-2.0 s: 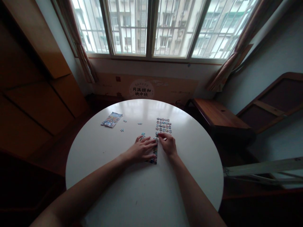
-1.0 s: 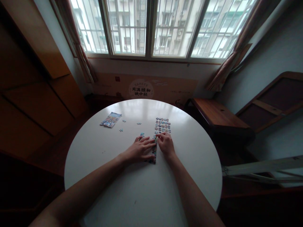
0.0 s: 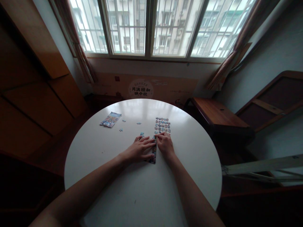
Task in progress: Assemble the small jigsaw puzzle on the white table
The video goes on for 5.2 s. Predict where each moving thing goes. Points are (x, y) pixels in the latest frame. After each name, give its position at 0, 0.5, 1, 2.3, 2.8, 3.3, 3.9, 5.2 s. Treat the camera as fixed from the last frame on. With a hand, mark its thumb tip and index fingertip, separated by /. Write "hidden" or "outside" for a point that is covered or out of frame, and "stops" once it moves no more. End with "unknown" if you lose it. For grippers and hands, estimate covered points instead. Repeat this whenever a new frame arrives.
small blue jigsaw piece: (139, 124) (139, 124) (139, 124) (139, 124) (139, 123) (139, 125) (143, 133) (144, 134)
left hand: (154, 157)/(158, 144) (154, 157)/(158, 145) (153, 156)/(158, 144) (137, 132)/(138, 132) (139, 124)/(139, 123) (139, 126)/(139, 125) (144, 134)/(143, 132) (143, 138)/(144, 135)
right hand: (158, 137)/(154, 136) (158, 137)/(155, 136) (158, 137)/(155, 136) (158, 137)/(155, 135) (158, 137)/(155, 135) (158, 137)/(155, 135) (148, 140)/(143, 134) (146, 143)/(145, 134)

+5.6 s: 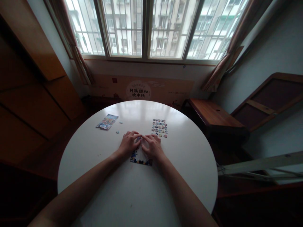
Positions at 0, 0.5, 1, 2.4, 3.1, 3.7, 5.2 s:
small blue jigsaw piece: (117, 132) (117, 132) (117, 132) (117, 132) (117, 132) (118, 132) (141, 136)
left hand: (141, 140)/(142, 136) (140, 140)/(142, 135) (140, 141)/(142, 136) (140, 140)/(142, 137) (141, 140)/(142, 136) (119, 133)/(118, 133) (141, 137)/(139, 137)
right hand: (143, 145)/(141, 137) (142, 145)/(142, 136) (142, 144)/(142, 135) (141, 146)/(140, 136) (144, 141)/(145, 132) (149, 138)/(149, 133) (148, 140)/(145, 135)

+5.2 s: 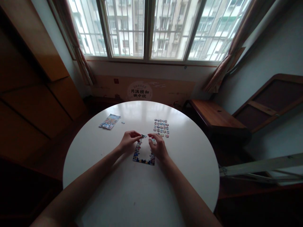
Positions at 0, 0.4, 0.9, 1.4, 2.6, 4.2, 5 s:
left hand: (143, 137)/(141, 137) (144, 138)/(143, 138) (143, 141)/(146, 137) (145, 142)/(146, 138) (144, 143)/(146, 138) (126, 125)/(124, 123) (123, 124)/(121, 122)

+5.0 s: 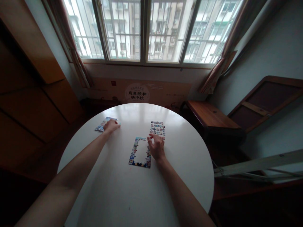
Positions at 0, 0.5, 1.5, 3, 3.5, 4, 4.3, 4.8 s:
small blue jigsaw piece: (119, 125) (120, 126) (122, 127) (143, 139) (147, 139) stops

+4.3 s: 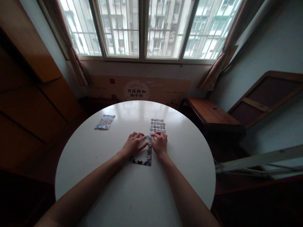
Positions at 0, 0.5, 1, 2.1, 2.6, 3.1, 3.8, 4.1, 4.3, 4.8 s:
small blue jigsaw piece: (148, 137) (148, 136) (148, 137) (148, 137) (140, 129) stops
left hand: (147, 144)/(148, 138) (147, 143)/(148, 138) (147, 143)/(147, 138) (147, 143)/(147, 138) (140, 138)/(143, 134) (136, 135)/(139, 133) (137, 159)/(139, 140) (136, 169)/(141, 142) (136, 169)/(141, 142) (135, 164)/(139, 142)

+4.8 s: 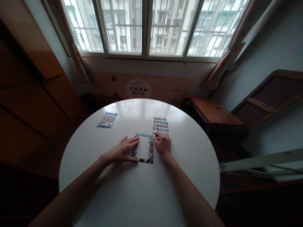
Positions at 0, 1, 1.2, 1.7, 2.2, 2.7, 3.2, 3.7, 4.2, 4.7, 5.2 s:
partly assembled jigsaw puzzle border: (143, 148) (137, 136) stops
left hand: (137, 162)/(141, 140) (134, 146)/(134, 134) stops
right hand: (156, 136)/(154, 134) (149, 140)/(145, 136) (149, 140)/(145, 137) (149, 140)/(145, 137) (149, 140)/(145, 138) (149, 140)/(145, 137) (149, 141)/(145, 138) (148, 140)/(145, 138) (148, 140)/(146, 137) stops

